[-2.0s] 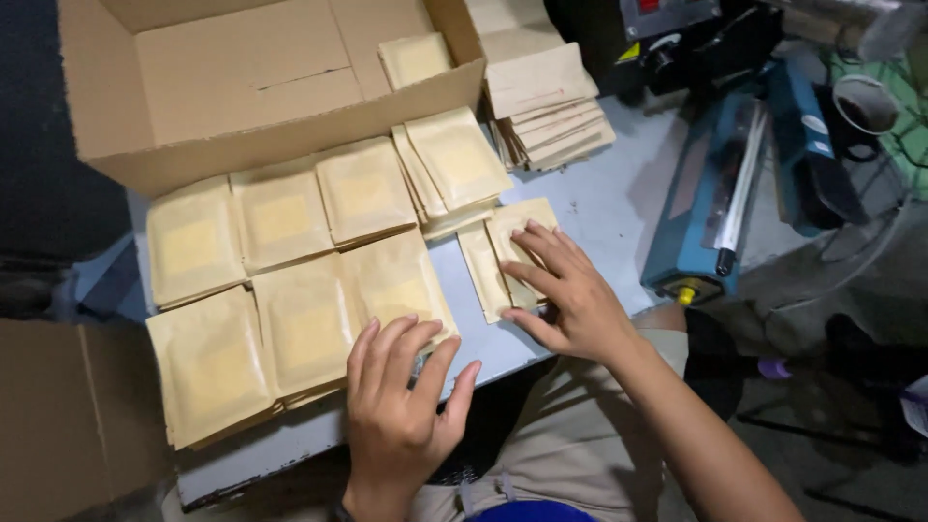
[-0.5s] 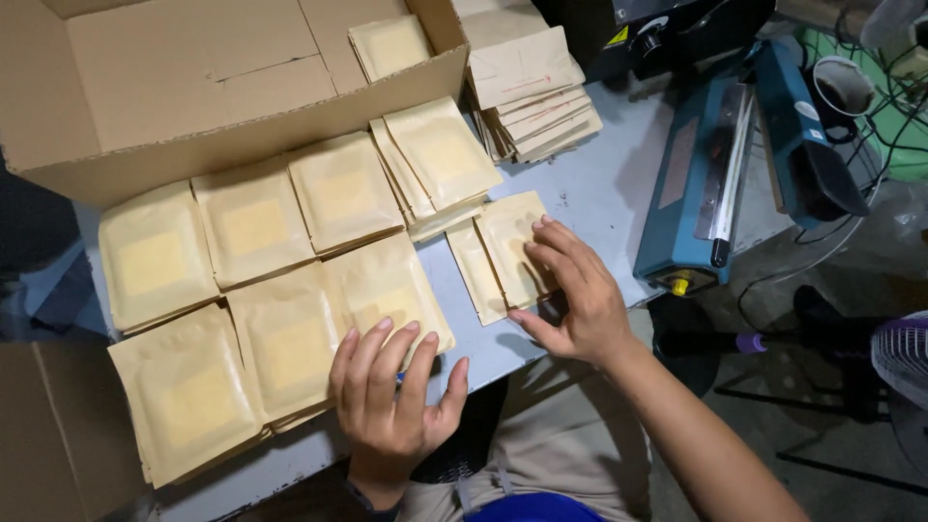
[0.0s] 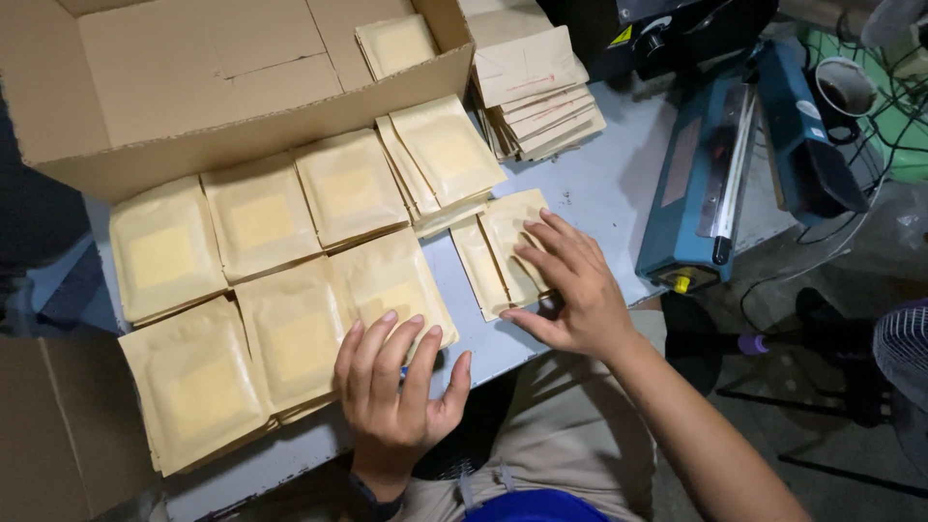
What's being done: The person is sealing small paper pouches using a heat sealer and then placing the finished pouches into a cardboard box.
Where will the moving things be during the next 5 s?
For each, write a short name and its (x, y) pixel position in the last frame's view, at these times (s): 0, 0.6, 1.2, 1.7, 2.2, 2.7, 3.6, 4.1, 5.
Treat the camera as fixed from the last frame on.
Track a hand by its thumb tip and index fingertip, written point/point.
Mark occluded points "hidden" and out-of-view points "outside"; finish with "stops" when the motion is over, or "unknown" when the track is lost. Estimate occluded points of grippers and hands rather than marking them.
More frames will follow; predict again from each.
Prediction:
thick stack of tan paper pouches: (394, 297) (394, 297) (384, 299) (390, 299) (397, 302) (435, 307) (449, 301) (495, 299) (528, 321)
left hand: (465, 354)/(438, 336) (465, 362)/(441, 344) (439, 348)/(424, 339) (437, 357)/(427, 346) (447, 363)/(433, 352) (465, 381)/(461, 373) (476, 370)/(460, 364) (502, 365)/(408, 305) (497, 347)/(445, 275)
right hand: (501, 316)/(516, 248) (491, 319)/(474, 276) (419, 283)/(420, 253) (386, 282)/(413, 236) (382, 306)/(408, 227) (454, 330)/(445, 241) (442, 316)/(459, 255) (503, 315)/(528, 254) (542, 335)/(530, 285)

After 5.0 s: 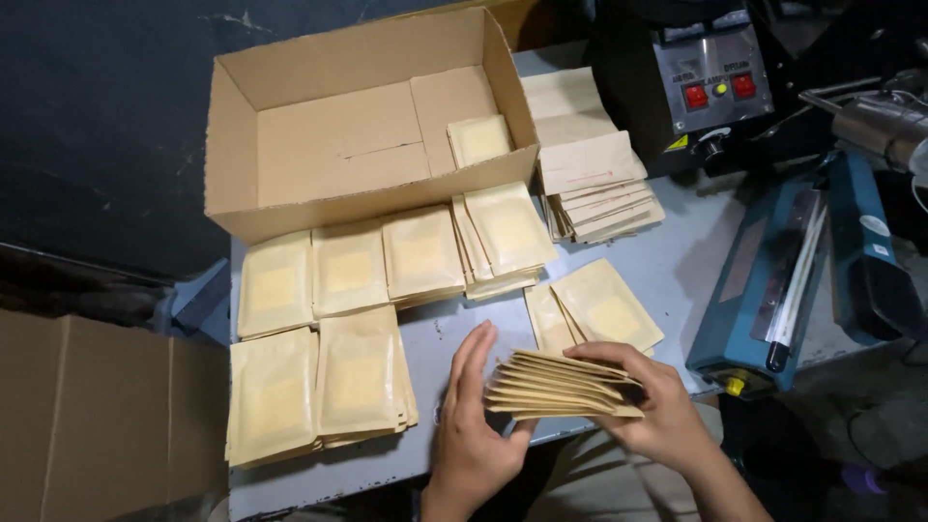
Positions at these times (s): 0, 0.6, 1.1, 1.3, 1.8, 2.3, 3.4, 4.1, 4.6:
thick stack of tan paper pouches: (566, 386) (550, 387) (544, 384) (542, 384) (542, 384) (543, 384) (542, 384) (549, 388) (534, 382)
left hand: (534, 406)/(493, 330) (530, 414)/(505, 351) (528, 413)/(507, 348) (526, 413)/(507, 348) (528, 415)/(507, 349) (527, 417)/(506, 350) (532, 412)/(507, 351) (529, 420)/(508, 351) (531, 422)/(489, 373)
right hand: (579, 402)/(573, 352) (557, 411)/(580, 347) (560, 405)/(547, 376) (562, 406)/(550, 373) (565, 409)/(549, 379) (565, 411)/(547, 387) (570, 428)/(537, 409) (566, 422)/(587, 359) (581, 398)/(602, 326)

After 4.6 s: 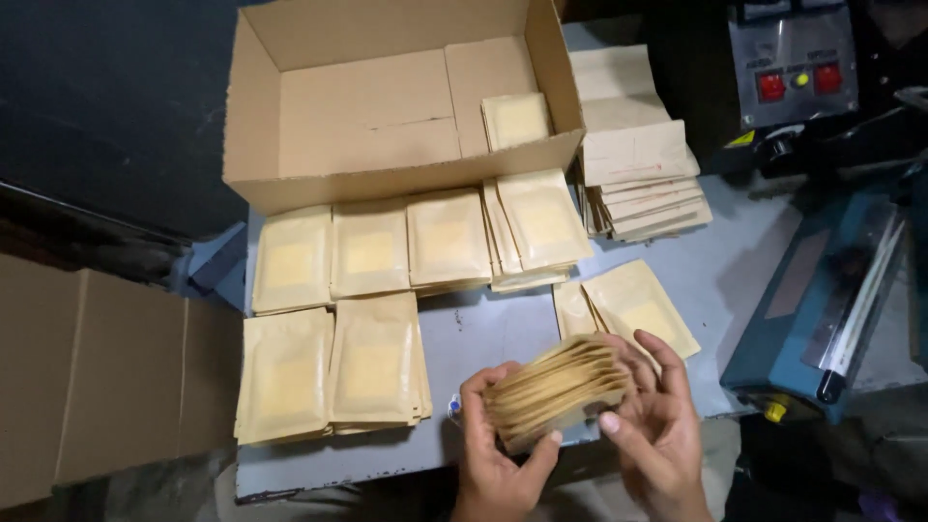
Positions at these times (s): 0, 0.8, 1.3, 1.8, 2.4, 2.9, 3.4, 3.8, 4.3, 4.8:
thick stack of tan paper pouches: (557, 389) (542, 368) (523, 375) (537, 371) (530, 375) (512, 351) (496, 345) (481, 345) (479, 348) (472, 353)
left hand: (551, 431)/(510, 374) (551, 421)/(457, 351) (523, 419)/(455, 345) (518, 396)/(487, 341) (523, 403)/(478, 343) (477, 458)/(423, 417) (494, 454)/(473, 418) (266, 418)/(195, 406) (268, 380)/(233, 350) (266, 386)/(239, 339)
right hand: (608, 412)/(636, 334) (541, 403)/(551, 334) (537, 394)/(516, 350) (537, 400)/(538, 337) (546, 406)/(534, 347) (507, 375)/(531, 326) (487, 363)/(500, 334) (465, 367)/(508, 317) (468, 363)/(500, 316) (466, 377)/(507, 317)

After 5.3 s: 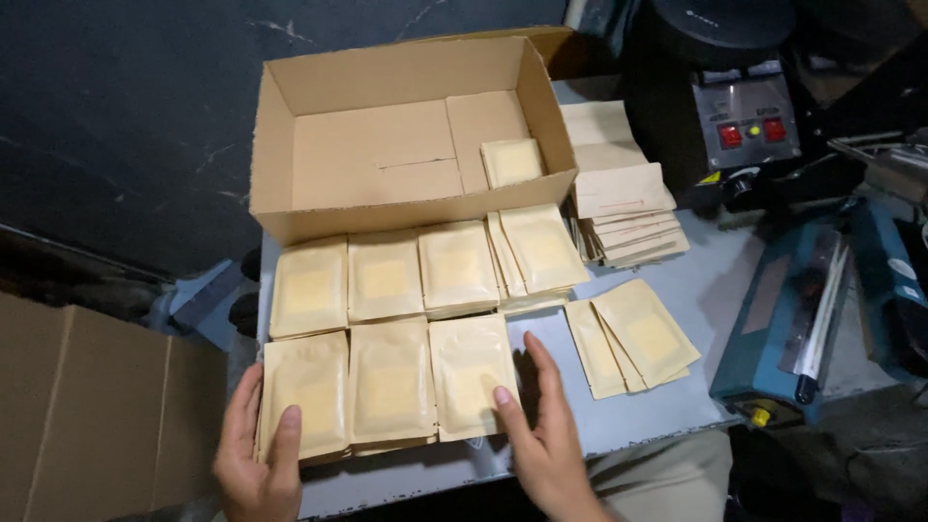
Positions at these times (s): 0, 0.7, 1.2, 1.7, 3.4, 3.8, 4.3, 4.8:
thin stack of tan paper pouches: (632, 338) (601, 334) (598, 346) (628, 387) (556, 361) stops
left hand: (290, 411)/(256, 371) (437, 510)/(437, 499) (589, 492)/(578, 463) (623, 405)/(580, 346) unknown
right hand: (504, 391)/(530, 335) (582, 362)/(649, 305) (573, 380)/(642, 296) (647, 401)/(624, 334) (574, 366)/(587, 334) (559, 370)/(584, 326) (583, 351)/(597, 320) (588, 351)/(600, 336)

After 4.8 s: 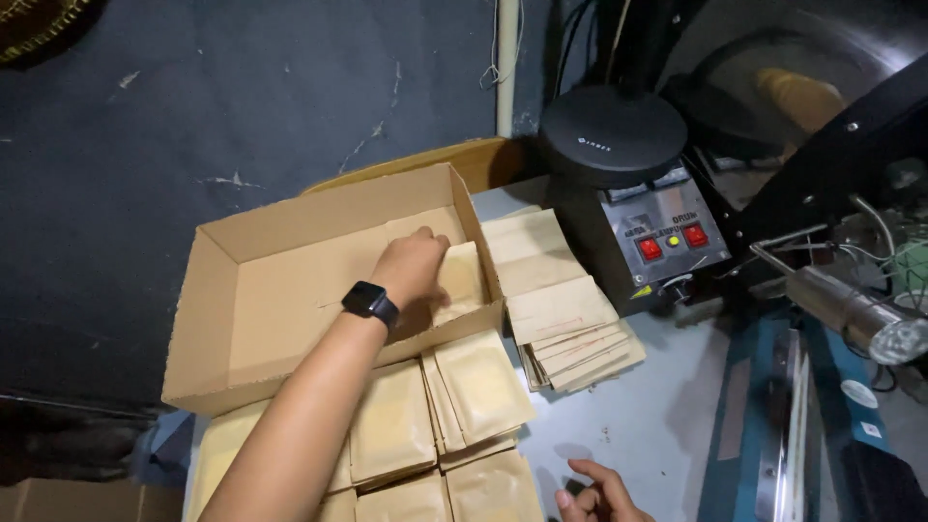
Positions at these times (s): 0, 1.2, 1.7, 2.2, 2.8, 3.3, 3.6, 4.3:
single tan paper pouch: (455, 280) outside (714, 442) (733, 445) stops
blue heat sealer's press arm: (856, 413) (856, 413) (856, 413) (856, 413) (833, 457) (816, 451) (820, 456) (827, 457)
left hand: (445, 306)/(437, 258) outside (676, 426)/(670, 402) (698, 426)/(690, 403) (696, 424)/(675, 399) (692, 423)/(676, 400) (693, 423)/(675, 400) (706, 433)/(679, 389)
right hand: (558, 490)/(570, 468) outside outside outside (786, 426)/(804, 438) (780, 443)/(791, 436) (798, 441)/(818, 424) (814, 443)/(812, 425)

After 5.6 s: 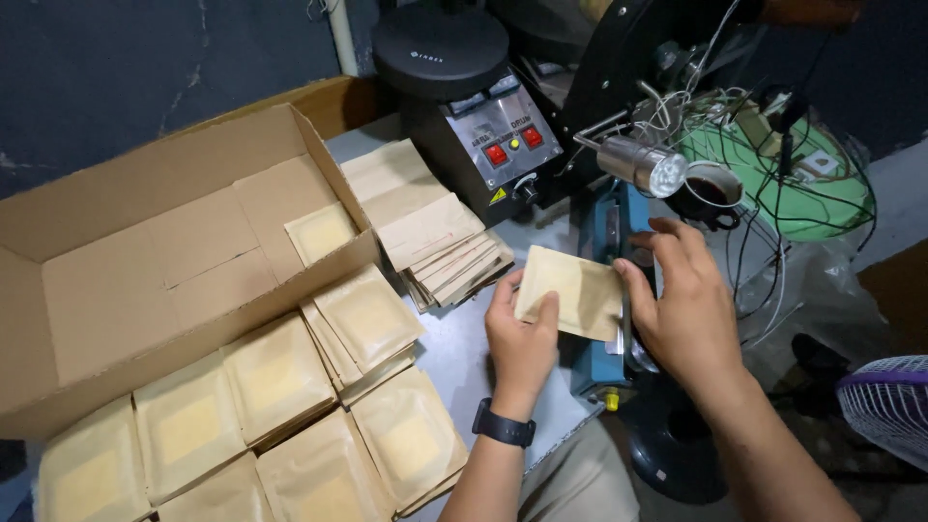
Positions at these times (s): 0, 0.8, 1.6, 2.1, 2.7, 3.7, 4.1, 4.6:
single tan paper pouch: (571, 293) (563, 272) (579, 304) (579, 301) (576, 300) (575, 300) (576, 300) (541, 285)
blue heat sealer's press arm: (642, 278) (654, 272) (650, 275) (637, 278) (632, 279) (632, 279) (634, 279) (667, 269)
left hand: (551, 296)/(528, 269) (534, 316)/(552, 289) (563, 311)/(540, 265) (567, 306)/(538, 253) (565, 304)/(524, 262) (562, 301)/(528, 261) (560, 302)/(529, 264) (525, 305)/(508, 280)
right hand: (619, 260)/(632, 239) (630, 252)/(641, 227) (624, 251)/(628, 231) (615, 272)/(619, 249) (613, 274)/(610, 252) (619, 273)/(610, 252) (622, 271)/(609, 256) (698, 232)/(675, 220)

